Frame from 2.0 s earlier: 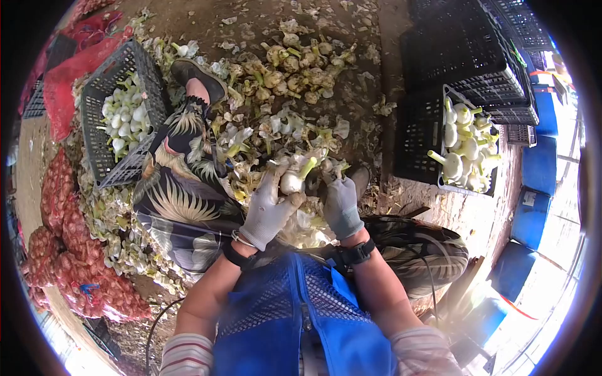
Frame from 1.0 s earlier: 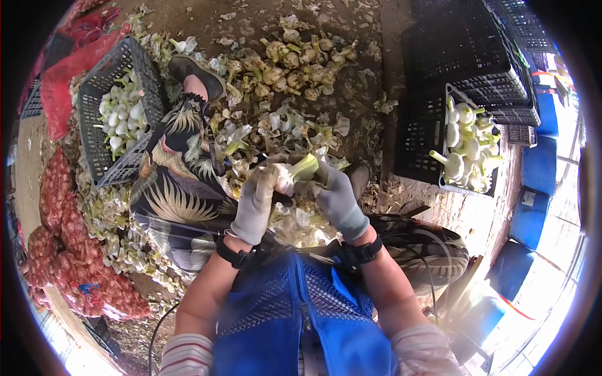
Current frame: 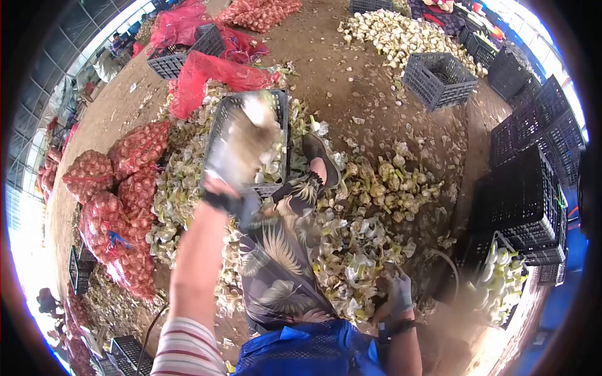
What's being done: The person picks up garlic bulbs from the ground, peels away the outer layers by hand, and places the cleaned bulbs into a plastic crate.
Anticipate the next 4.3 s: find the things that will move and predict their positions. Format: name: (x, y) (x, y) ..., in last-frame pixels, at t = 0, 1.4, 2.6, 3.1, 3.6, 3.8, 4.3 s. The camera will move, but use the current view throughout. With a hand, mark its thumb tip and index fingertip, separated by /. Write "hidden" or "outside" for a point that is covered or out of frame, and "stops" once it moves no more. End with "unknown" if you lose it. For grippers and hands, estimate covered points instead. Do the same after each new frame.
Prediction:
garlic bulb: hidden (362, 223) (356, 277) (369, 268) (397, 273) (379, 272) (370, 274)
left hand: (256, 131)/(269, 124) (366, 237)/(361, 208) (356, 254)/(369, 271) (365, 270)/(372, 268) (357, 294)/(355, 271) (363, 275)/(366, 252) (355, 274)/(367, 260)
right hand: (384, 275)/(384, 265) (384, 222)/(387, 210) (372, 272)/(376, 251) (381, 282)/(382, 268) (409, 275)/(406, 271) (397, 274)/(396, 268) (385, 277)/(385, 271)

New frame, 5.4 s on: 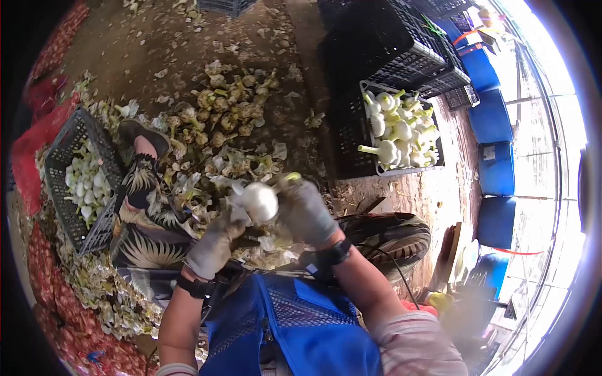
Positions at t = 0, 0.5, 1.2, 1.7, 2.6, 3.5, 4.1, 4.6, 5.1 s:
garlic bulb: (259, 202) (400, 110) hidden hidden hidden hidden hidden hidden hidden
garlic bulb: hidden hidden (235, 130) (214, 194) (232, 234) (252, 196) (263, 184) (360, 104) hidden
left hand: (240, 217)/(248, 207) (229, 206)/(229, 200) (220, 183)/(203, 171) (222, 204)/(201, 184) (218, 212)/(238, 218) (214, 219)/(202, 205) (244, 218)/(236, 211) (229, 194)/(222, 203) (224, 186)/(221, 184)
right hand: (275, 194)/(269, 191) (399, 120)/(402, 110) (240, 121)/(234, 114) (236, 183)/(229, 177) (239, 205)/(224, 192) (275, 181)/(271, 182) (290, 168)/(283, 163) (348, 106)/(348, 95) (259, 118)/(252, 111)

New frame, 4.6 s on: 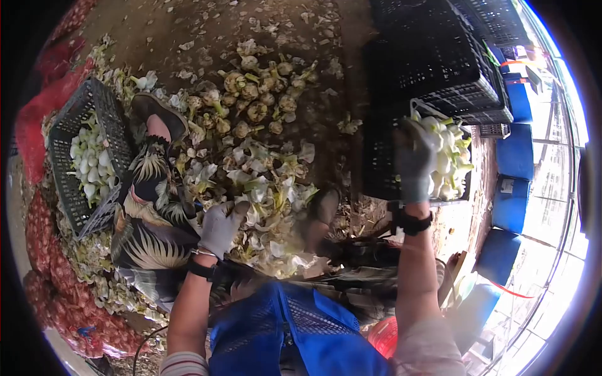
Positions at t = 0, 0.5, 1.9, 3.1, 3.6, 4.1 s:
garlic bulb: hidden hidden (243, 250) (296, 218) (476, 156) hidden
left hand: (250, 205)/(239, 210) (243, 191)/(240, 185) (234, 235)/(255, 223) (255, 264)/(266, 237) (241, 207)/(246, 202) (234, 194)/(237, 188)
right hand: (400, 133)/(402, 121) (291, 113)/(284, 103) (272, 233)/(245, 216) (320, 202)/(294, 196) (485, 164)/(488, 158) (457, 107)/(453, 96)

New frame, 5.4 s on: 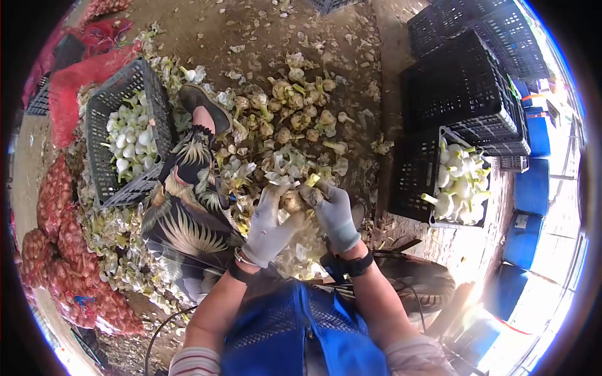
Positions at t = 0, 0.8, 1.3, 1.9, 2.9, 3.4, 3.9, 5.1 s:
garlic bulb: (293, 200) (277, 229) (297, 258) (331, 212) (310, 226) (331, 228) (317, 233) (334, 227)
left hand: (303, 217)/(291, 184) (269, 222)/(280, 215) (295, 240)/(312, 253) (258, 222)/(263, 221) (295, 225)/(298, 212) (312, 254)/(301, 246) (304, 235)/(305, 234) (311, 276)/(307, 272)
right hand: (304, 189)/(302, 182) (314, 227)/(301, 208) (308, 229)/(300, 210) (349, 214)/(346, 200) (328, 234)/(328, 220) (352, 216)/(345, 216) (329, 240)/(330, 226) (348, 213)/(341, 209)

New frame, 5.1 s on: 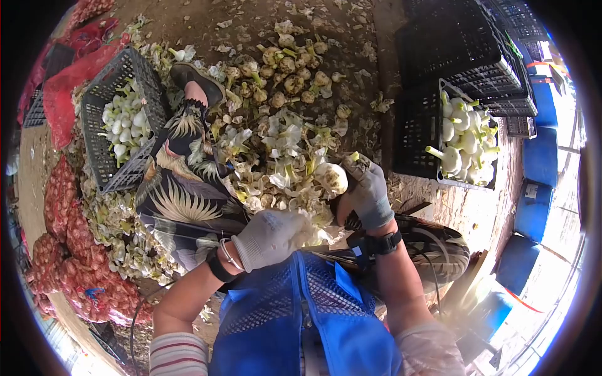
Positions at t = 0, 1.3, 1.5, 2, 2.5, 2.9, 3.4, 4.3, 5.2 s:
garlic bulb: (330, 180) (317, 171) (324, 176) (330, 175) (492, 136) hidden hidden hidden hidden
garlic bulb: (343, 111) (343, 111) (343, 111) (343, 111) (343, 111) (320, 126) (278, 156) (278, 185) (309, 168)
left hand: (309, 235)/(304, 231) (312, 178)/(312, 181) (306, 184)/(305, 183) (319, 185)/(313, 184) (285, 170)/(284, 165) (281, 158)/(281, 155) (286, 157)/(270, 134) (256, 166)/(279, 177) (252, 197)/(250, 196)
right hand: (344, 163)/(337, 160) (341, 163)/(335, 156) (346, 166)/(332, 160) (356, 166)/(352, 162) (492, 132)/(496, 127) (341, 117)/(338, 103) (295, 134)/(290, 136) (298, 174)/(279, 151) (322, 149)/(312, 147)

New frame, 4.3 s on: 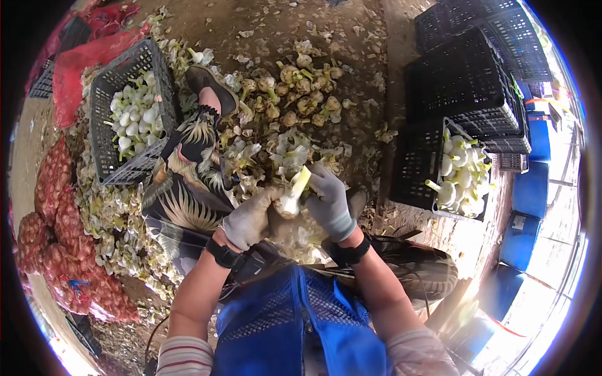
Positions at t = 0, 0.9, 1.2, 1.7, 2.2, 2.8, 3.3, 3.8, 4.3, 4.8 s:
garlic bulb: (288, 204) (316, 190) (318, 166) (137, 114) hidden hidden hidden hidden hidden hidden
garlic bulb: (319, 119) (319, 119) (319, 119) (316, 120) (264, 148) (269, 181) (271, 184) (281, 218) (294, 195) (303, 201)
left hand: (274, 185)/(294, 198) (268, 214)/(266, 213) (243, 196)/(222, 163) (148, 136)/(163, 122) (257, 145)/(253, 138) (271, 181)/(270, 166) (275, 196)/(269, 171) (272, 185)/(294, 202) (257, 187)/(264, 179) (281, 194)/(284, 186)
right hand: (311, 196)/(297, 173) (334, 175)/(325, 172) (337, 174)/(330, 170) (304, 124)/(306, 117) (267, 153)/(261, 129) (281, 192)/(277, 166) (305, 192)/(291, 174) (304, 182)/(293, 159) (313, 181)/(307, 175) (310, 187)/(304, 172)

